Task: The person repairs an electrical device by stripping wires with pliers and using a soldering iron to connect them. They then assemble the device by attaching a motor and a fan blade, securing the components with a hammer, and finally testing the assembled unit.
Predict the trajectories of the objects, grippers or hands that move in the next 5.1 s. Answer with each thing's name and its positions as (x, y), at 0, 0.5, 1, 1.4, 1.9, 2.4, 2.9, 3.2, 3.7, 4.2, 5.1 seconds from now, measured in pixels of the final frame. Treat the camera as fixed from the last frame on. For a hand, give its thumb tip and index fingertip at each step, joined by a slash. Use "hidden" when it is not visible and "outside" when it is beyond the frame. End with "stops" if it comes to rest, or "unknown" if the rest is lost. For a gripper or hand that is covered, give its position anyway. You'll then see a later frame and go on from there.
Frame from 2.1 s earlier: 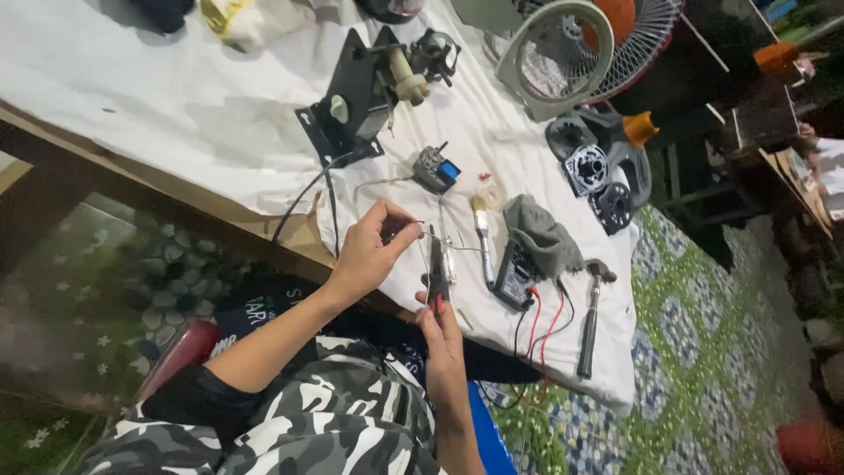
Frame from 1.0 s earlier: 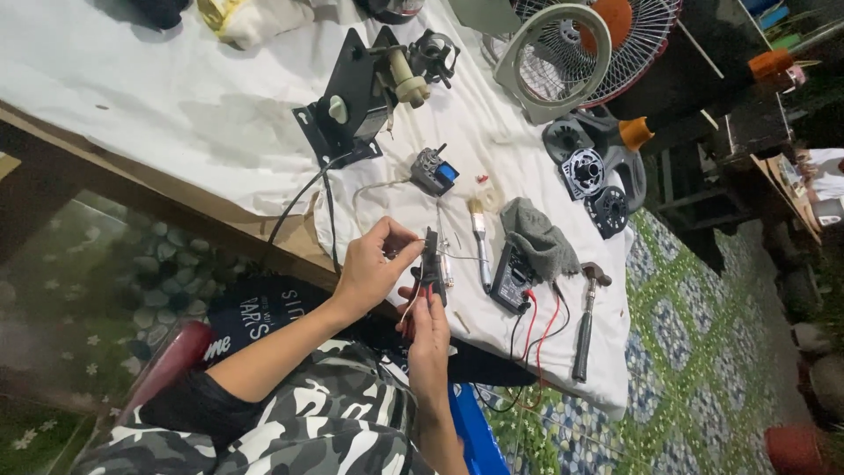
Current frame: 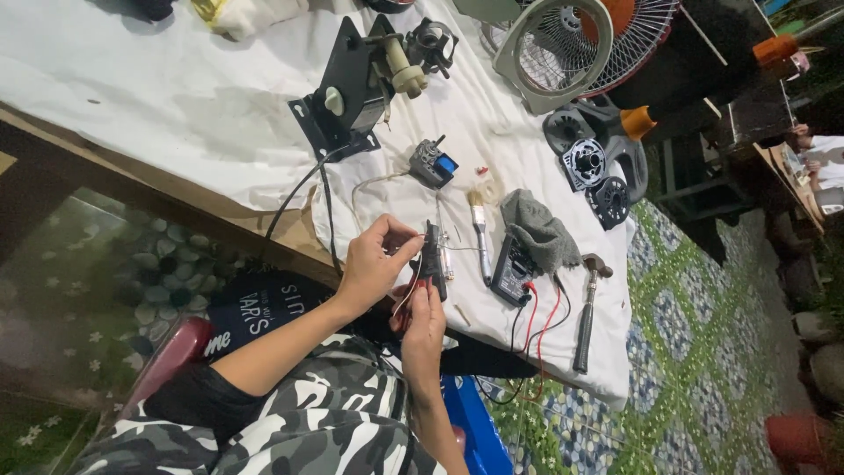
red and black handled pliers: (429, 270) (429, 269) (430, 274) (431, 277) (432, 279) (472, 273) (476, 248) stops
thin sleeved motor lead wires: (414, 243) (414, 243) (417, 242) (417, 245) (418, 246) (399, 221) (407, 232) (410, 234) (416, 241) (431, 252) (432, 249)
left hand: (423, 240)/(414, 236) (423, 240)/(414, 235) (422, 243)/(414, 239) (423, 243)/(416, 237) (426, 246)/(417, 239) (401, 216)/(392, 213) (412, 229)/(407, 223) (415, 230)/(410, 222) (422, 239)/(418, 227) (432, 259)/(428, 264) (434, 252)/(437, 248)
right hand: (425, 287)/(400, 295) (426, 287)/(404, 290) (428, 293)/(409, 279) (431, 297)/(410, 307) (433, 300)/(411, 310) (452, 297)/(453, 303) (499, 264)/(515, 259) (430, 246)/(433, 245) (422, 253)/(426, 245) (451, 258)/(449, 261) (489, 265)/(494, 256)

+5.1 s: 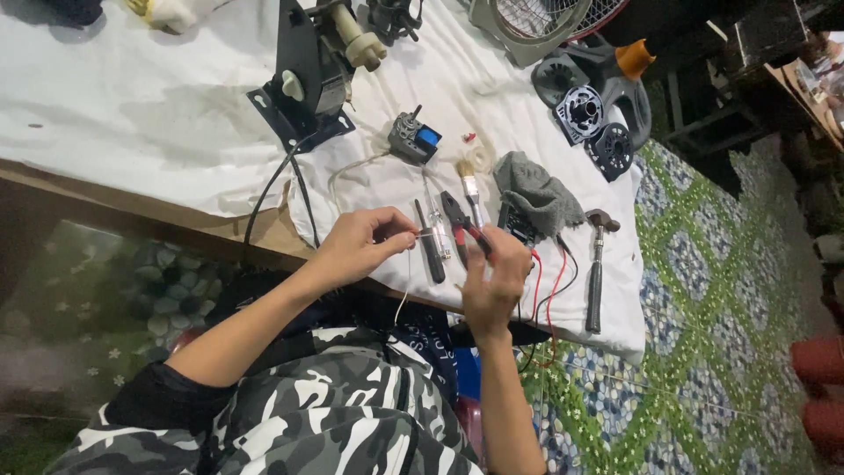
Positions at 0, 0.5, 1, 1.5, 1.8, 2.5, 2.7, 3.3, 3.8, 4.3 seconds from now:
red and black handled pliers: (463, 230) (461, 228) (518, 260) (444, 262) (445, 260) (439, 261) (447, 259) stops
thin sleeved motor lead wires: (411, 234) (401, 217) (396, 218) (396, 222) (396, 224) stops
left hand: (413, 236)/(417, 232) (399, 214)/(404, 215) (396, 217)/(395, 221) (397, 220)/(396, 228) (399, 226)/(397, 232) (401, 227)/(400, 233) (402, 226)/(402, 232) (401, 227)/(402, 232) stops
right hand: (474, 243)/(479, 232) (452, 254)/(467, 249) (502, 266)/(506, 274) (450, 284)/(474, 273) (454, 287)/(476, 275) (446, 284)/(467, 275) (453, 280)/(474, 275) (448, 279)/(468, 272) (448, 281)/(462, 282) (449, 283)/(464, 283)

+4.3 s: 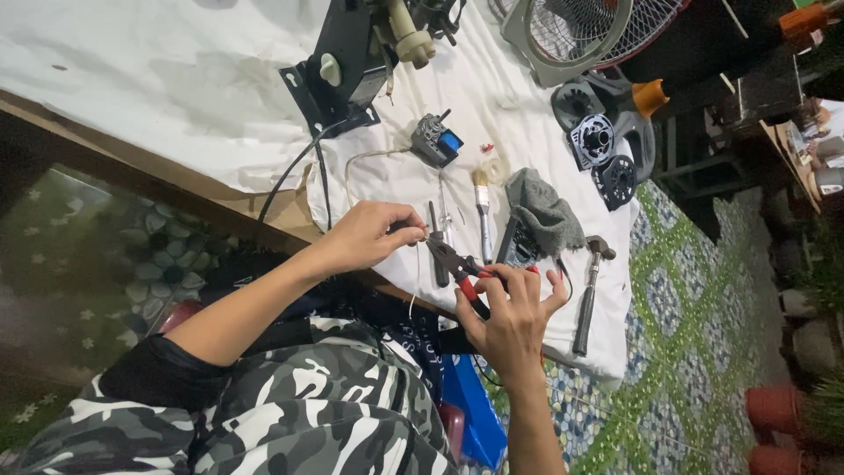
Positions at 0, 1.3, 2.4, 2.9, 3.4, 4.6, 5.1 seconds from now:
red and black handled pliers: (463, 270) (446, 286) (502, 250) (476, 220) (497, 236) (497, 236) (477, 222)
thin sleeved motor lead wires: (419, 230) (445, 160) (425, 105) (422, 114) (440, 129) (442, 147) (440, 138)
left hand: (423, 232)/(422, 237) (459, 114)/(451, 155) (429, 40)/(428, 75) (418, 55)/(425, 93) (429, 62)/(439, 103) (433, 86)/(443, 130) (433, 96)/(461, 130)
right hand: (461, 289)/(476, 291) (450, 276)/(438, 302) (481, 261)/(476, 287) (464, 230)/(465, 241) (469, 219)/(460, 209) (445, 222)/(446, 216) (460, 258)/(477, 243)

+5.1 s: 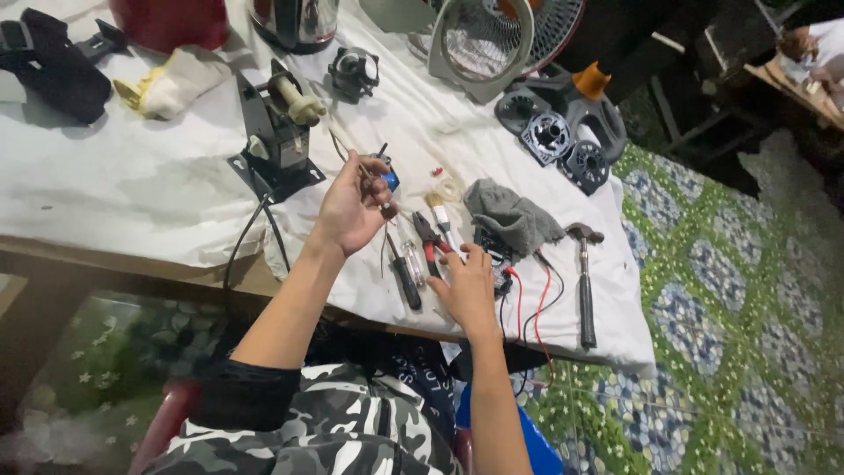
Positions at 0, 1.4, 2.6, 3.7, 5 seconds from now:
red and black handled pliers: (434, 245) (432, 245) (437, 246) (453, 306) (404, 283)
thin sleeved motor lead wires: (369, 182) (381, 200) (383, 208) (364, 205) (359, 203)
left hand: (352, 150)/(385, 170) (373, 170)/(392, 175) (409, 231)/(407, 216) (387, 225)/(398, 223) (390, 221)/(394, 228)
right hand: (432, 283)/(445, 264) (398, 265)/(412, 257) (387, 273)/(420, 268) (451, 321)/(449, 332) (402, 307)/(410, 309)

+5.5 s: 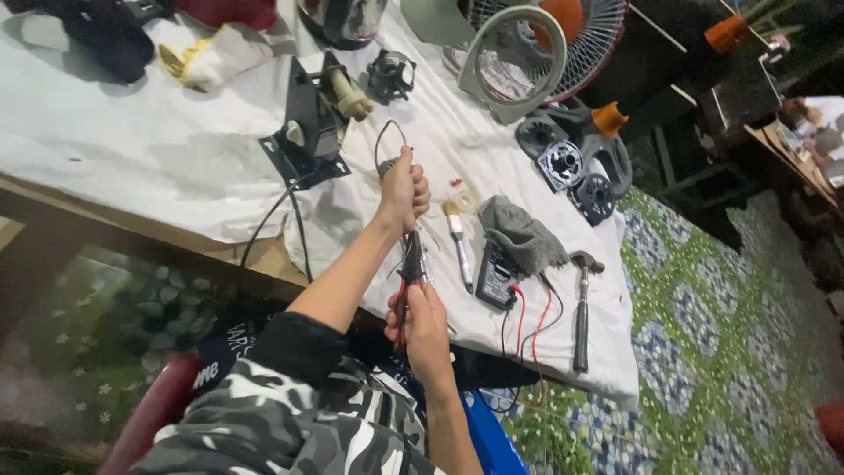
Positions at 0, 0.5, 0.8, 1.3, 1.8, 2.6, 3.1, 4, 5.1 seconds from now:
red and black handled pliers: (410, 284) (409, 355) (483, 296) (461, 259) (425, 268) (417, 263) (407, 276) (471, 306) (458, 263)
thin sleeved motor lead wires: (409, 185) (407, 155) (411, 155) (394, 170) (396, 174) (390, 174) (391, 177) (458, 194) (393, 193)
left hand: (405, 143)/(406, 181) (393, 98)/(406, 132) (399, 97)/(400, 132) (381, 120)/(384, 157) (381, 126)/(383, 164) (372, 130)/(372, 166) (374, 137)/(377, 171) (453, 162)/(454, 186) (386, 145)/(381, 183)
right hand: (412, 286)/(396, 293) (396, 369)/(386, 373) (467, 304)/(457, 313) (445, 272)/(453, 280) (407, 286)/(413, 294) (405, 281)/(404, 291) (399, 283)/(383, 299) (459, 305)/(442, 306) (443, 279)/(459, 276)

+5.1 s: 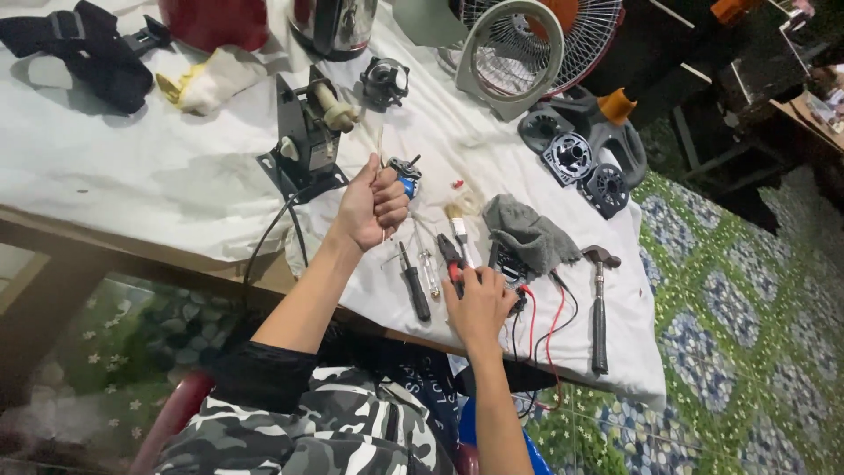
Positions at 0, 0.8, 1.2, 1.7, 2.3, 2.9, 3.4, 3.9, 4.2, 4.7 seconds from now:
thin sleeved motor lead wires: (385, 201) (390, 219) (389, 220) (407, 228) (413, 255) (413, 260) (412, 271) (404, 276) (408, 274) (405, 287)
left hand: (375, 153)/(372, 192) (373, 167)/(377, 211) (368, 169)/(374, 212) (397, 208)/(369, 238) (422, 252)/(414, 265) (420, 261)/(420, 262) (418, 275)/(417, 275) (410, 281)/(410, 281) (410, 280)/(409, 281) (413, 288)/(411, 289)
right hand: (445, 284)/(461, 280) (391, 267)/(391, 263) (395, 265)/(392, 265) (439, 269)/(437, 270) (427, 278)/(423, 281) (433, 276)/(432, 272) (431, 271)/(427, 269) (432, 278)/(423, 303) (419, 283)/(421, 277) (420, 294)/(419, 296)

